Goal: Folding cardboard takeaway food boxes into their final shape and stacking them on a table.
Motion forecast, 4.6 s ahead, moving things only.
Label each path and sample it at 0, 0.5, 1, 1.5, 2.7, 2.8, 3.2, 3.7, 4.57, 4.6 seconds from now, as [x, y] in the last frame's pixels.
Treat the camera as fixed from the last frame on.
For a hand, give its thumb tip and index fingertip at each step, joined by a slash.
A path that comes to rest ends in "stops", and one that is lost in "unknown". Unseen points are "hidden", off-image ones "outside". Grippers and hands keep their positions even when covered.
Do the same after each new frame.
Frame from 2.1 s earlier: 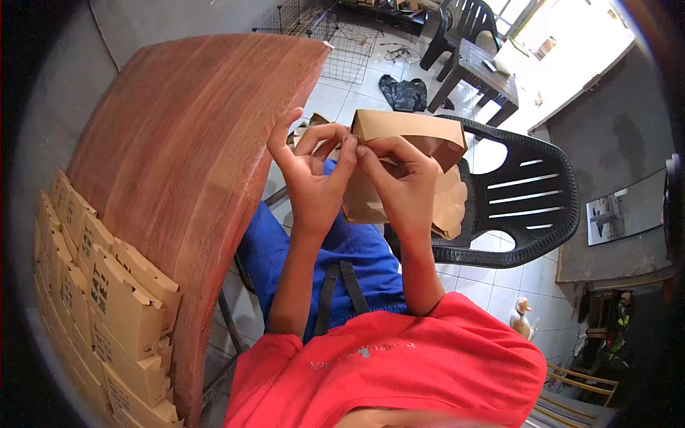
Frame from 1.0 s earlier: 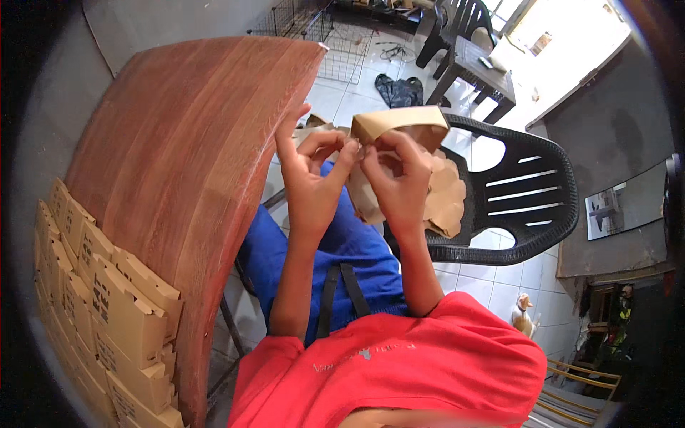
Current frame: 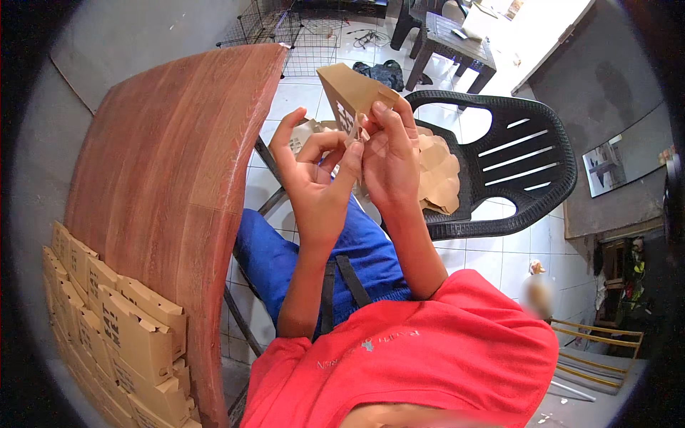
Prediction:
brown cardboard takeaway box: [359, 107] [396, 110] [368, 116] [385, 131] [365, 139] [363, 138] [350, 132] [308, 126] [329, 145] [327, 142]
left hand: [358, 147]/[300, 110] [345, 146]/[285, 118] [331, 140]/[278, 122] [333, 139]/[296, 129] [325, 136]/[290, 120] [320, 135]/[286, 117] [297, 135]/[254, 111] [299, 137]/[280, 113] [314, 143]/[296, 111] [312, 141]/[294, 111]
right hand: [382, 108]/[382, 93] [353, 126]/[355, 104] [347, 130]/[349, 116] [345, 142]/[344, 127] [333, 143]/[331, 138] [330, 144]/[327, 137] [305, 144]/[307, 128] [319, 131]/[316, 122] [347, 152]/[351, 151] [345, 151]/[350, 149]

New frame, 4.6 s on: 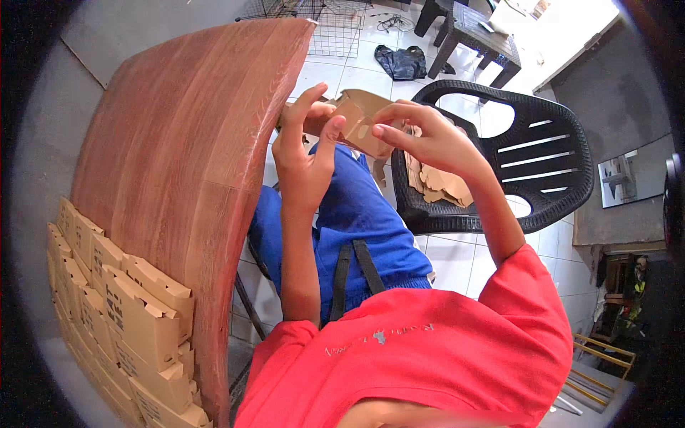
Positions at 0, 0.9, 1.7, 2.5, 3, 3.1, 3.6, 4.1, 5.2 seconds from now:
brown cardboard takeaway box: [359, 123] [366, 117] [372, 158] [378, 155] [371, 141] [371, 142] [374, 148] [374, 143] [361, 123]
left hand: [343, 121]/[327, 87] [370, 129]/[335, 84] [363, 139]/[339, 96] [387, 152]/[353, 90] [389, 157]/[343, 81] [388, 155]/[340, 80] [391, 152]/[345, 80] [392, 148]/[338, 79] [374, 124]/[319, 80]
right hand: [377, 135]/[380, 133] [398, 129]/[399, 118] [402, 159]/[394, 145] [408, 176]/[405, 162] [412, 172]/[399, 156] [414, 174]/[399, 155] [418, 175]/[407, 155] [423, 171]/[408, 152] [390, 125]/[396, 107]

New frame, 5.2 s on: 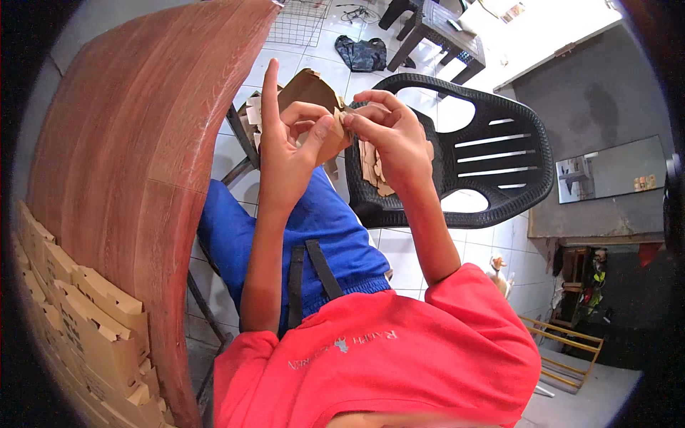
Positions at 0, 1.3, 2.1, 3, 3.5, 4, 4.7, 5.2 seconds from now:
brown cardboard takeaway box: [316, 116] [310, 142] [324, 132] [320, 98] [333, 142] [348, 166] [359, 163] [357, 164]
left hand: [330, 118]/[273, 66] [348, 138]/[302, 90] [354, 136]/[313, 86] [349, 134]/[319, 87] [340, 167]/[318, 132] [348, 203]/[332, 177] [353, 199]/[329, 172] [355, 201]/[330, 168]
right hand: [348, 118]/[355, 99] [362, 129]/[359, 120] [367, 129]/[367, 119] [356, 139]/[358, 124] [360, 163]/[366, 152] [368, 191]/[376, 184] [363, 199]/[376, 199] [366, 204]/[380, 202]

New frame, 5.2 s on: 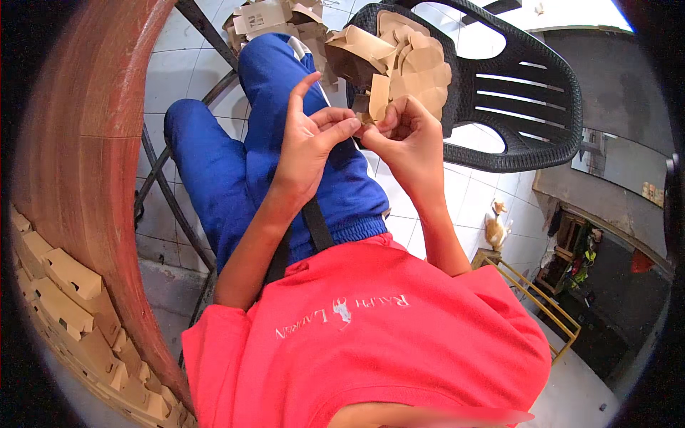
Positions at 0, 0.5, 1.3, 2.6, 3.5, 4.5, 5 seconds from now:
brown cardboard takeaway box: [360, 75] [362, 70] [358, 69] [221, 93] [260, 110] [257, 113] [261, 108]
left hand: [353, 122]/[323, 79] [357, 125]/[322, 76] [358, 128]/[330, 76] [312, 89]/[252, 23] [283, 88]/[235, 48] [261, 90]/[262, 69] [243, 70]/[229, 51]
right hand: [367, 128]/[386, 128] [370, 129]/[389, 128] [372, 124]/[389, 132] [329, 84]/[331, 62] [304, 103]/[296, 78] [290, 70]/[283, 54] [252, 40]/[260, 29]

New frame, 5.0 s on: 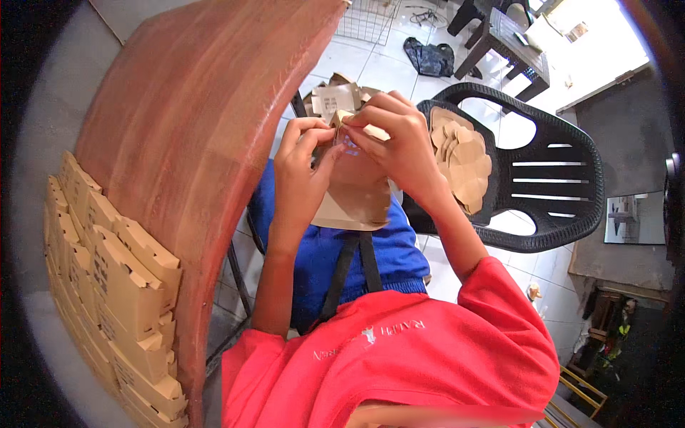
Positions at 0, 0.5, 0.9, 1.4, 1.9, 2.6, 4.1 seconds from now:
brown cardboard takeaway box: [351, 177] [370, 136] [371, 152] [377, 174] [381, 185] [383, 190] [389, 175]
left hand: [340, 148]/[333, 133] [336, 141]/[332, 131] [343, 148]/[341, 136] [349, 170]/[339, 131] [344, 186]/[342, 143] [337, 176]/[348, 149] [295, 151]/[328, 123]
right hand: [352, 130]/[358, 123] [345, 123]/[352, 122] [356, 141]/[356, 133] [350, 164]/[340, 157] [337, 175]/[330, 170] [343, 195]/[339, 176] [351, 183]/[347, 181]

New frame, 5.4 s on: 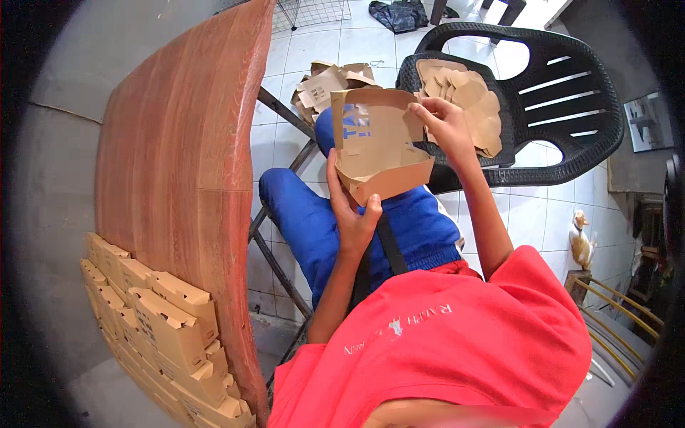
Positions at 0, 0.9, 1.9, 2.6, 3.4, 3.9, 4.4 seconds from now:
brown cardboard takeaway box: [380, 144] [364, 155] [351, 190] [340, 186] [335, 182] [337, 171] [105, 57]
left hand: [375, 195]/[329, 152] [347, 185]/[309, 149] [325, 176]/[309, 154] [325, 176]/[305, 148] [321, 164]/[334, 154] [298, 169]/[316, 146] [359, 156]/[361, 140]
right hand: [415, 107]/[417, 107] [394, 157]/[385, 120] [354, 186]/[344, 149] [345, 176]/[337, 142] [336, 220]/[317, 185] [359, 164]/[353, 163] [159, 81]/[155, 59]

